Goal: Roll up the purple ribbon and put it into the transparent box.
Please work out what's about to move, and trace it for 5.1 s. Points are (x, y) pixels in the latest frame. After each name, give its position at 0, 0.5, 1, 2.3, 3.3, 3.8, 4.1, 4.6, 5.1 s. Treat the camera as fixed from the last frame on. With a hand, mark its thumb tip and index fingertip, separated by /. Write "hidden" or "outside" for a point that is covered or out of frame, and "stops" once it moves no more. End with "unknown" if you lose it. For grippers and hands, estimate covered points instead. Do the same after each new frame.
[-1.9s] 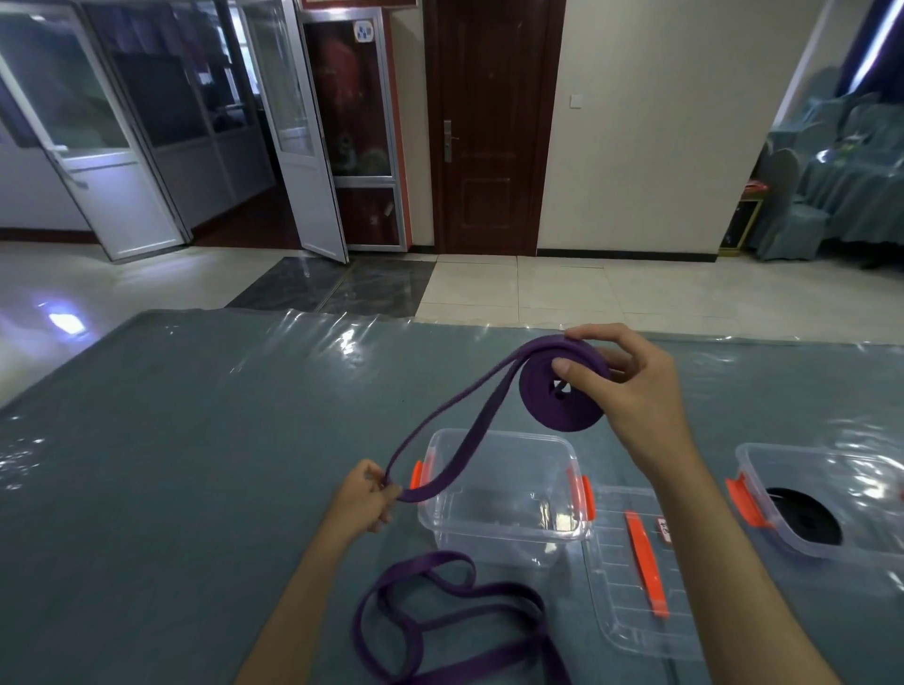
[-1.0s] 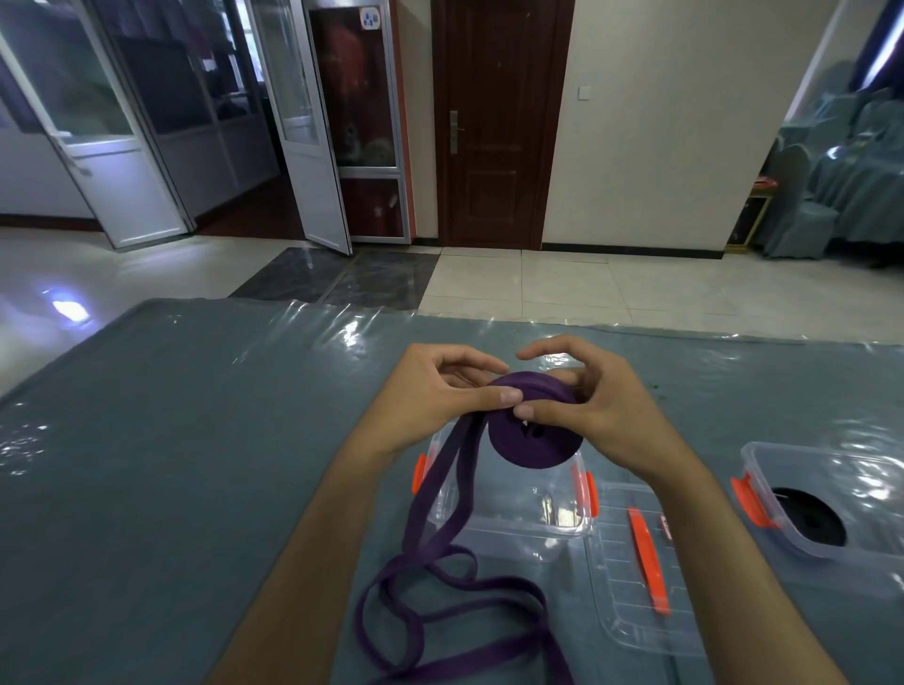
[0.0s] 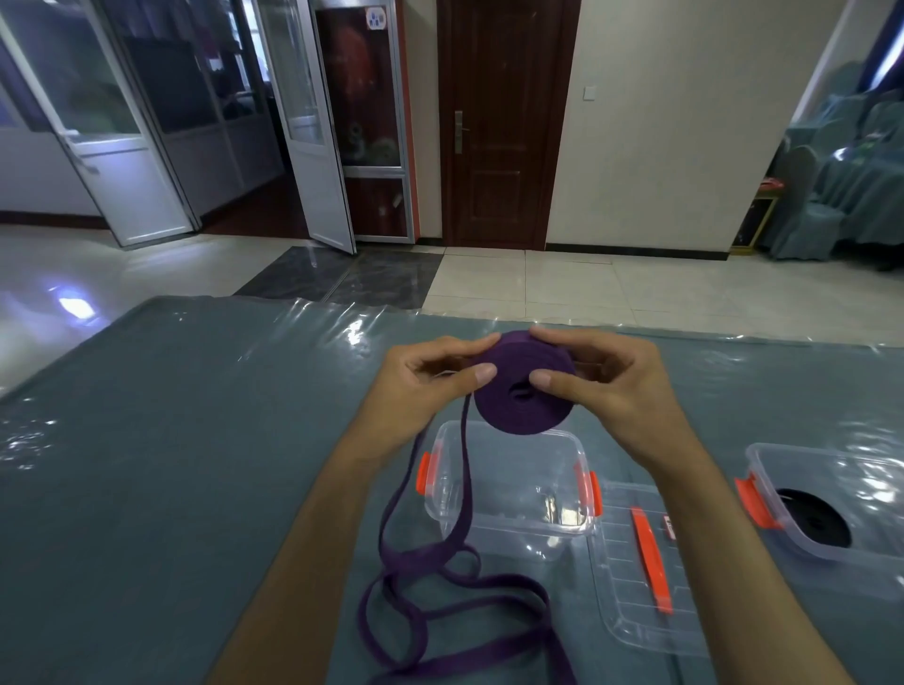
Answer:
purple ribbon: (521, 387) (539, 390) (531, 386) (555, 456) (685, 546) (846, 661) (815, 664) (547, 514) (484, 451)
left hand: (490, 373)/(494, 341) (502, 372)/(514, 340) (509, 379)/(512, 337) (511, 419)/(505, 393) (558, 482)/(547, 490) (608, 553)/(613, 552) (601, 573)/(597, 593) (500, 515)/(480, 492) (477, 480)/(464, 451)
right hand: (541, 383)/(535, 332) (536, 389)/(542, 339) (544, 385)/(569, 361) (548, 447)/(570, 396) (620, 502)/(621, 436) (692, 572)/(716, 517) (680, 577)/(711, 538) (579, 493)/(589, 500) (538, 472)/(542, 451)

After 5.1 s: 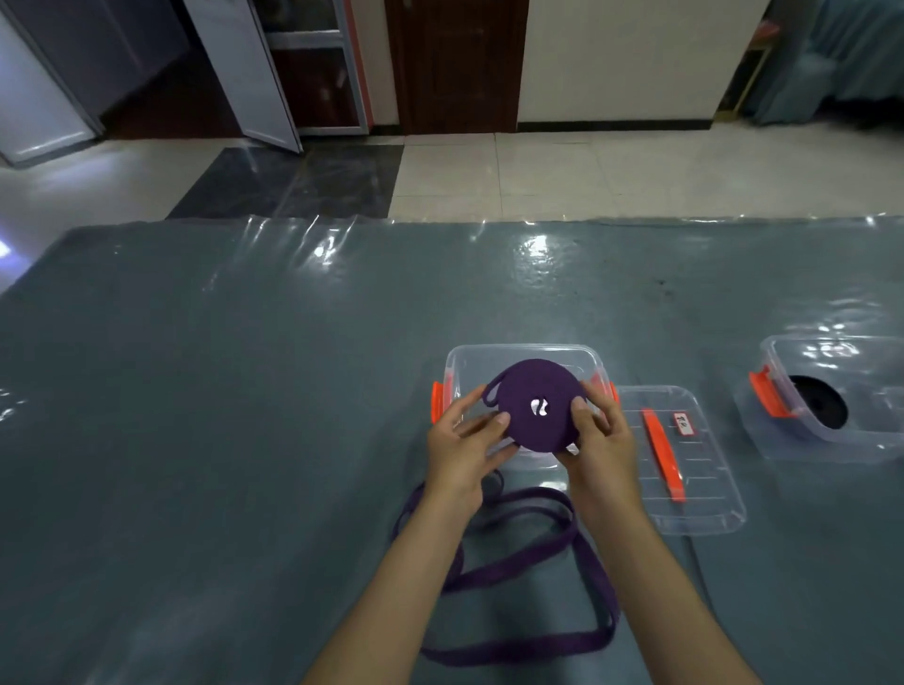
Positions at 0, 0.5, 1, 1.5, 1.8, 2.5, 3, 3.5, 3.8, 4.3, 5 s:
purple ribbon: (538, 405) (531, 388) (521, 407) (520, 404) (528, 400) (540, 427) stops
purple ribbon: (511, 568) (511, 568) (511, 568) (511, 568) (511, 568) (503, 562) (524, 521) (522, 473) (511, 471) (512, 486) (531, 450)
left hand: (510, 419)/(490, 389) (504, 398)/(498, 375) (501, 408)/(497, 398) (496, 407)/(489, 400) (498, 395)/(496, 398) (435, 528)/(434, 528) (539, 469)/(529, 437) (553, 413)/(545, 381) (552, 426)/(532, 404) (536, 416)/(522, 422) (557, 451)/(552, 432)
right hand: (575, 404)/(578, 381) (550, 395)/(551, 403) (538, 416)/(543, 419) (538, 407)/(543, 415) (547, 391)/(543, 383) (574, 544)/(569, 534) (548, 456)/(547, 420) (553, 368)/(571, 360) (543, 389)/(550, 363) (545, 408)/(537, 381) (585, 418)/(589, 408)

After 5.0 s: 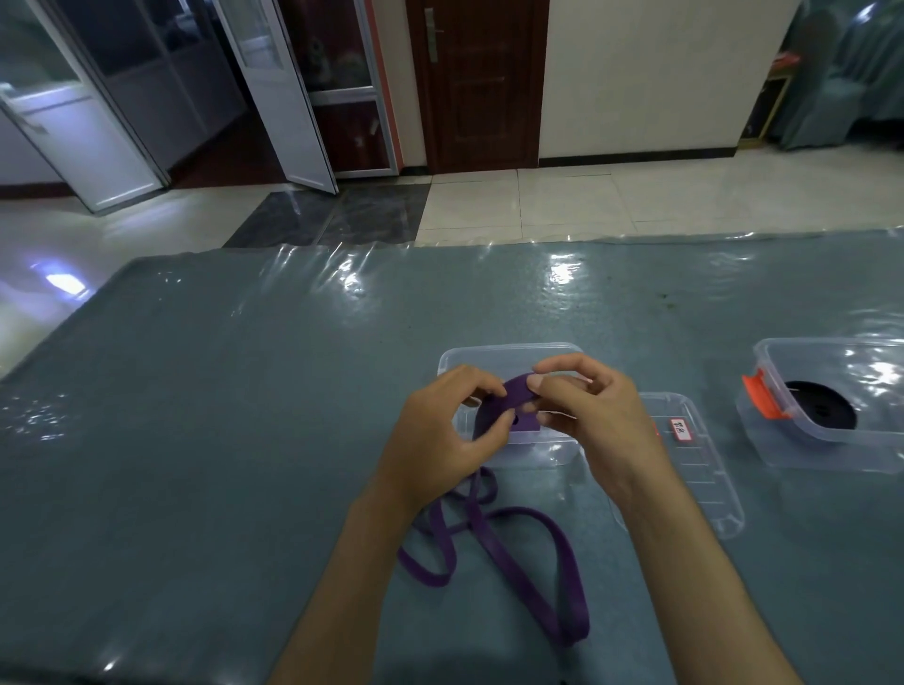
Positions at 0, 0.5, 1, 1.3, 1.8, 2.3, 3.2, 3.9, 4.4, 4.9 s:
purple ribbon: (494, 424) (480, 390) (490, 381) (504, 374) (494, 354) (513, 357) (535, 347) (512, 359) (533, 349) (524, 335)
left hand: (505, 413)/(499, 395) (502, 378)/(495, 356) (500, 375)/(500, 347) (515, 370)/(519, 331) (501, 342)/(484, 340) (502, 352)/(508, 325) (527, 365)/(520, 332) (503, 355)/(497, 340) (516, 354)/(515, 328) (509, 326)/(504, 305)
right hand: (531, 384)/(534, 375) (503, 381)/(503, 382) (528, 361)/(519, 347) (536, 354)/(529, 341) (521, 359)/(531, 350) (524, 362)/(530, 348) (552, 348)/(564, 330) (524, 371)/(539, 358) (545, 356)/(560, 334) (532, 330)/(558, 314)

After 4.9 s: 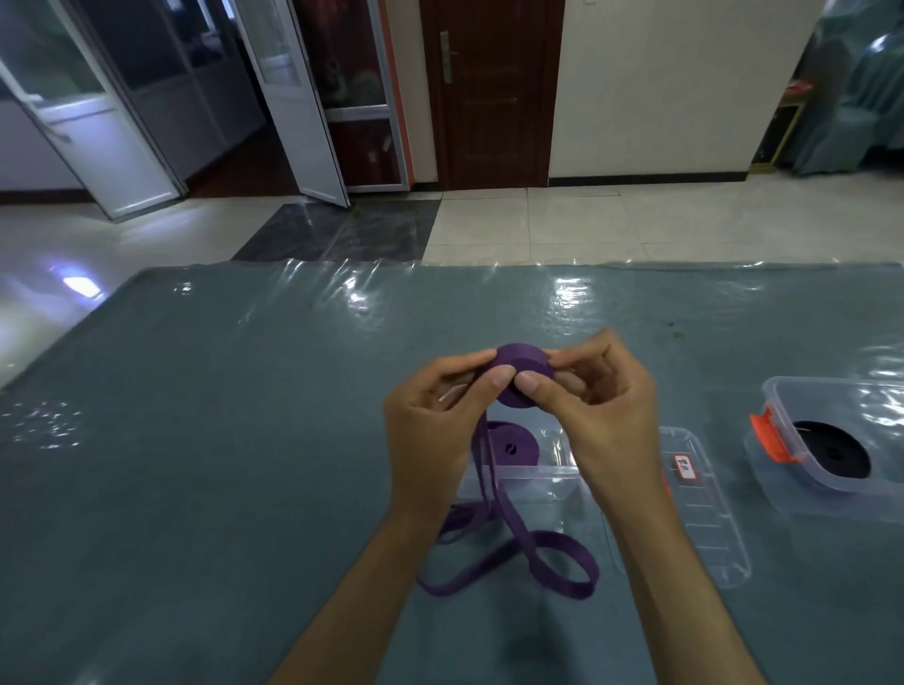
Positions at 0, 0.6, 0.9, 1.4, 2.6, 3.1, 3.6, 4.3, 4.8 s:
purple ribbon: (518, 374) (509, 356) (521, 316) (536, 338) (540, 52) (496, 97) (512, 200) (498, 202) (489, 195)
left hand: (499, 372)/(493, 350) (490, 343)/(487, 312) (494, 326)/(489, 283) (511, 317)/(511, 288) (486, 27)/outside (455, 64)/(439, 17) (478, 161)/(471, 149) (477, 168)/(433, 95) (448, 394)/(434, 359)
right hand: (522, 378)/(550, 362) (517, 353)/(548, 354) (533, 314)/(552, 291) (548, 337)/(578, 308) (546, 30)/outside (511, 58)/(571, 38) (520, 199)/(559, 134) (497, 196)/(541, 136) (481, 185)/(499, 112)

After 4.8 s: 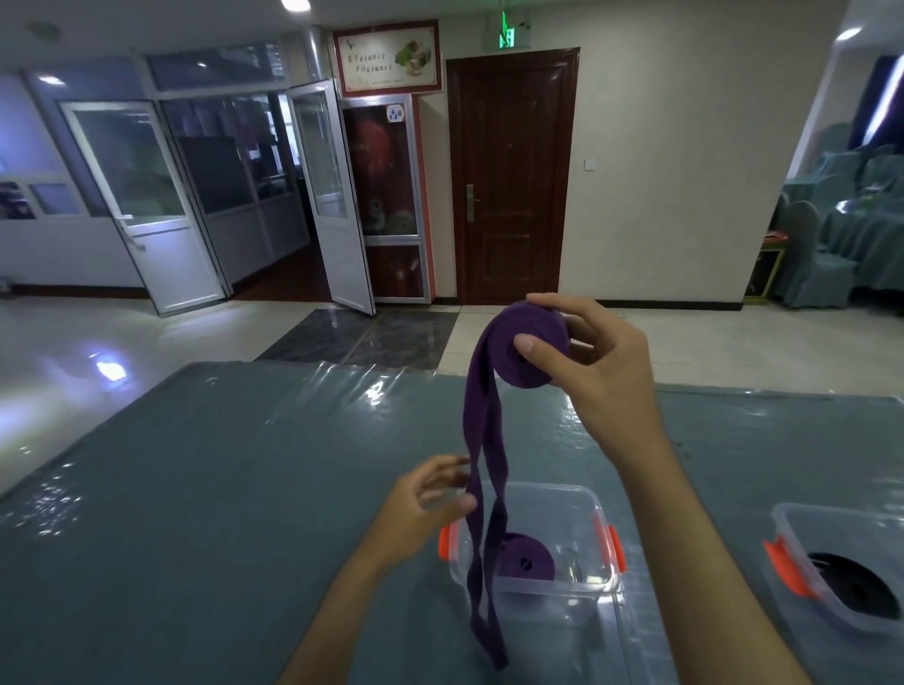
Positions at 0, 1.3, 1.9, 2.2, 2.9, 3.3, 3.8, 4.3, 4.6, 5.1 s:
purple ribbon: (524, 347) (546, 368) (553, 368) (549, 369) (538, 373) (532, 378) (520, 393) (499, 419) (502, 427) (531, 413)
left hand: (481, 495)/(467, 463) (375, 645)/(373, 631) (370, 648)/(370, 638) outside/(378, 680) (315, 615)/(325, 626) (355, 661)/(341, 655) unknown
right hand: (519, 341)/(531, 297) (533, 368)/(553, 327) (538, 369)/(560, 328) (535, 367)/(556, 328) (525, 378)/(537, 332) (519, 382)/(531, 340) (513, 387)/(525, 345) (491, 415)/(494, 370) (495, 429)/(499, 372) (525, 416)/(533, 366)

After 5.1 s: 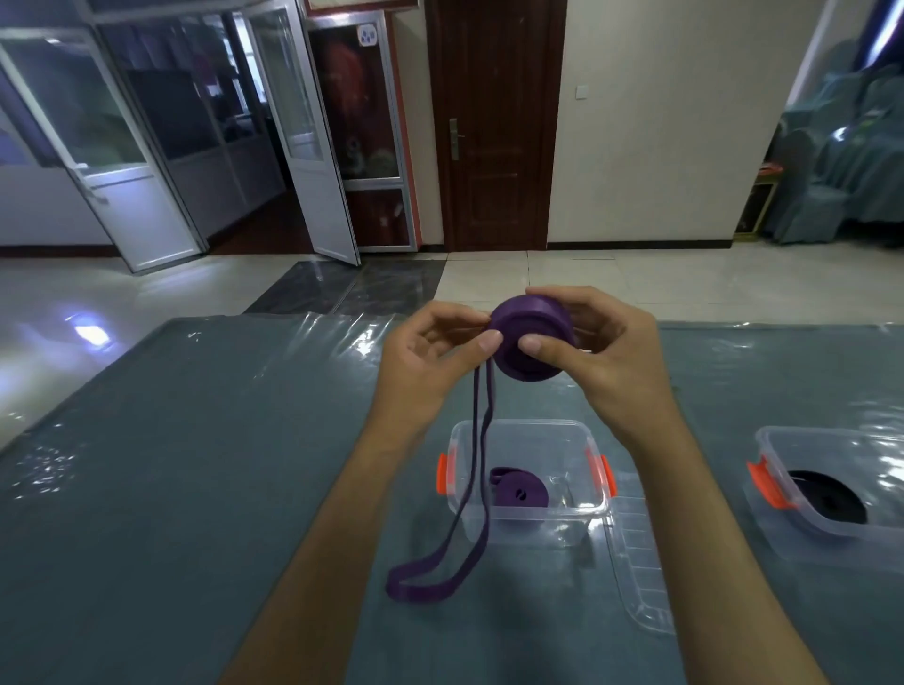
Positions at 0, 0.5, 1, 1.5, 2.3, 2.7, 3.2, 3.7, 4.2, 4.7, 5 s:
purple ribbon: (530, 339) (525, 318) (527, 315) (524, 333) (511, 347) (527, 343) (532, 338) (525, 359) (543, 352) (559, 361) (562, 379)
left hand: (495, 337)/(481, 315) (499, 324)/(489, 296) (505, 328)/(489, 276) (502, 327)/(485, 288) (493, 325)/(481, 296) (499, 324)/(494, 299) (491, 329)/(492, 298) (496, 327)/(484, 289) (507, 341)/(507, 312) (517, 357)/(521, 323) (519, 365)/(514, 349)
right hand: (524, 341)/(530, 288) (547, 295)/(547, 262) (535, 326)/(559, 282) (532, 331)/(558, 300) (528, 344)/(552, 317) (536, 340)/(558, 297) (533, 341)/(549, 291) (529, 358)/(557, 324) (547, 357)/(568, 307) (565, 368)/(583, 312) (567, 384)/(601, 321)

